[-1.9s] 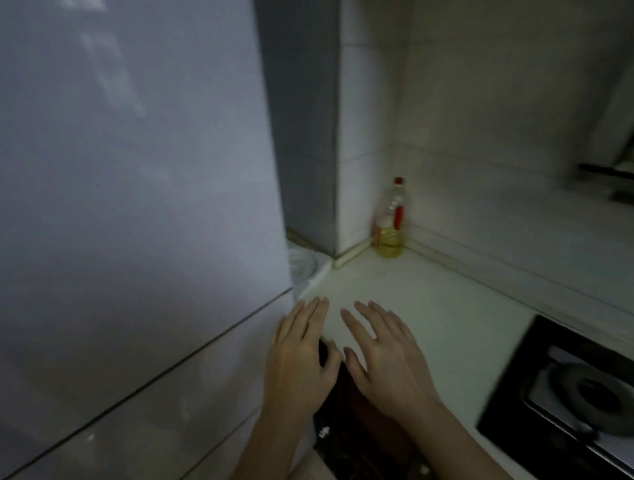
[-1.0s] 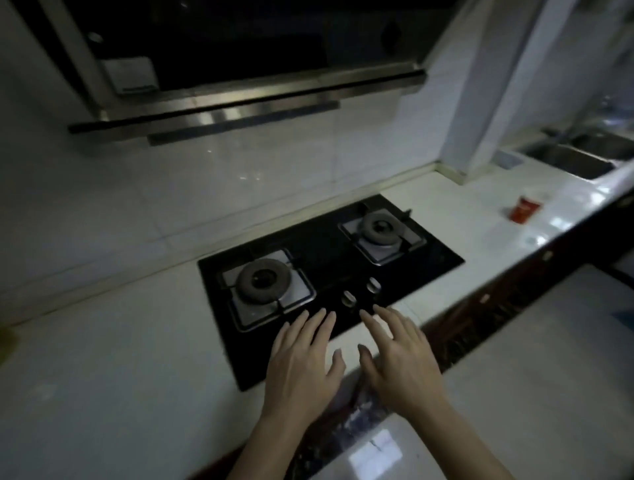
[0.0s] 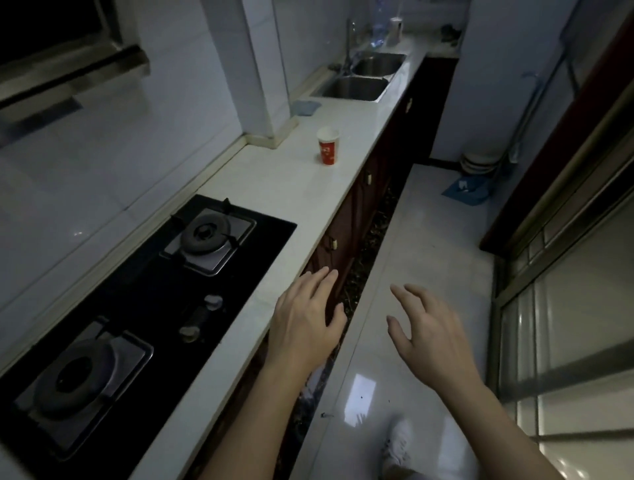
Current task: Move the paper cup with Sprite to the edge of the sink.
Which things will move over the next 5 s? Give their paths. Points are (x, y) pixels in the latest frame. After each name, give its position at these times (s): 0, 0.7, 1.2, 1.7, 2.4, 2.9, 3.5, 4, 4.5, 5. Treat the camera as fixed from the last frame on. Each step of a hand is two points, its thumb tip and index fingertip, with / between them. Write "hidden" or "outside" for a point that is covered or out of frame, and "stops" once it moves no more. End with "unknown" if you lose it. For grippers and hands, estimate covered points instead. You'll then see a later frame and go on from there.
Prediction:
red and white paper cup: (328, 145) (328, 145) (328, 145) (328, 145) (328, 145) (328, 145) (327, 149) (326, 144) (309, 101) (332, 64)
left hand: (338, 305)/(332, 273) (446, 180)/(438, 165) (422, 111)/(418, 100) (399, 90)/(394, 84) (348, 74)/(336, 74) (314, 94)/(300, 96) (333, 147)/(314, 148) (337, 136)/(318, 134) (324, 101)/(303, 96) (346, 68)/(325, 56)
right hand: (392, 321)/(397, 289) (475, 203)/(478, 187) (447, 121)/(449, 113) (419, 96)/(418, 93) (358, 77)/(350, 76) (334, 101)/(323, 96) (341, 156)/(330, 149) (341, 159)/(328, 149) (322, 115)/(313, 110) (339, 82)/(336, 80)

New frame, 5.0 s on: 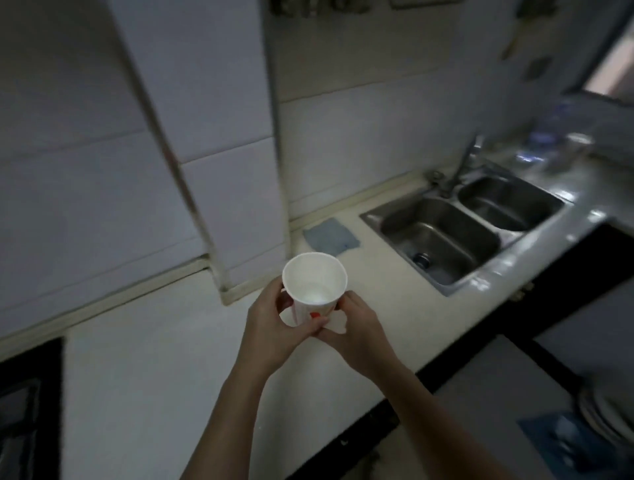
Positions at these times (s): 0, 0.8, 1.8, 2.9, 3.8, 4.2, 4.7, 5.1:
red and white paper cup: (315, 286) (579, 345) outside outside (630, 163) (600, 177) (576, 188) (573, 193)
left hand: (328, 322)/(300, 270) (599, 388)/(588, 323) outside outside outside outside/(621, 150) (611, 173)/(597, 161) (609, 177)/(593, 164)
right hand: (308, 331)/(323, 304) (547, 385)/(579, 368) outside outside outside (612, 174)/(622, 171) (591, 183)/(599, 182) (598, 187)/(600, 189)

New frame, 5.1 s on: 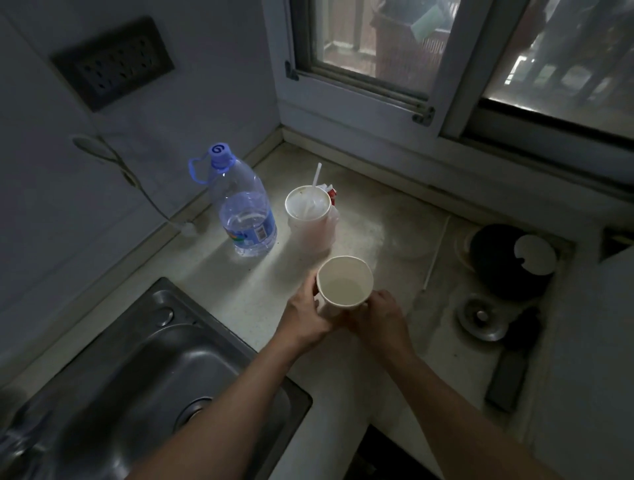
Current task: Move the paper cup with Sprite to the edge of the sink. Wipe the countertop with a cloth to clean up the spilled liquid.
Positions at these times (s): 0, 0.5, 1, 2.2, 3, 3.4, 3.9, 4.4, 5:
left hand: (352, 319)/(328, 273) (323, 311)/(312, 263) (321, 387)/(306, 327) outside unknown
right hand: (351, 320)/(361, 314) (389, 318)/(396, 279) (362, 382)/(376, 330) outside unknown

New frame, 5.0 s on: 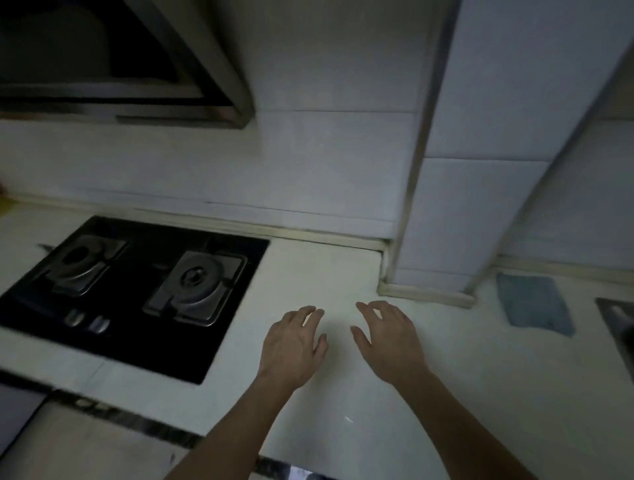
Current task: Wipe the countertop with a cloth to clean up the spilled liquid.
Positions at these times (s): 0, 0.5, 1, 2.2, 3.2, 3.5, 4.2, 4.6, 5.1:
blue-grey cleaning cloth: (534, 303) (534, 303) (534, 303) (527, 365) (421, 358) (351, 361) (356, 392) (358, 397) (462, 431)
left hand: (321, 341)/(317, 326) (369, 339)/(370, 318) (469, 347)/(464, 316) (491, 345)/(479, 317) (299, 361)/(310, 339) (293, 368)/(310, 340) (295, 364)/(310, 339) (299, 365)/(310, 340) (369, 403)/(367, 371)
right hand: (356, 330)/(363, 311) (440, 362)/(452, 345) (520, 360)/(529, 345) (509, 373)/(507, 341) (396, 367)/(399, 334) (328, 374)/(329, 340) (341, 414)/(336, 380) (325, 405)/(329, 375) (434, 452)/(428, 410)

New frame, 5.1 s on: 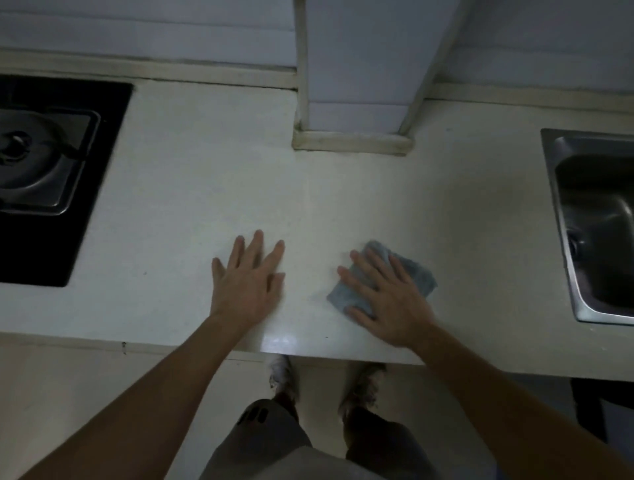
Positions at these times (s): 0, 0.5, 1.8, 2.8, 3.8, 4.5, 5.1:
blue-grey cleaning cloth: (381, 284) (400, 293) (246, 211) (226, 293) (453, 234) (340, 217) (465, 191)
left hand: (280, 274)/(277, 241) (285, 270)/(278, 241) (144, 279)/(154, 240) (142, 272)/(145, 234) (366, 288)/(361, 266) (274, 260)/(280, 234) (371, 211)/(367, 193)
right hand: (349, 309)/(346, 270) (373, 323)/(363, 283) (211, 227)/(228, 190) (198, 328)/(196, 289) (418, 239)/(433, 206) (306, 239)/(311, 200) (430, 201)/(447, 169)

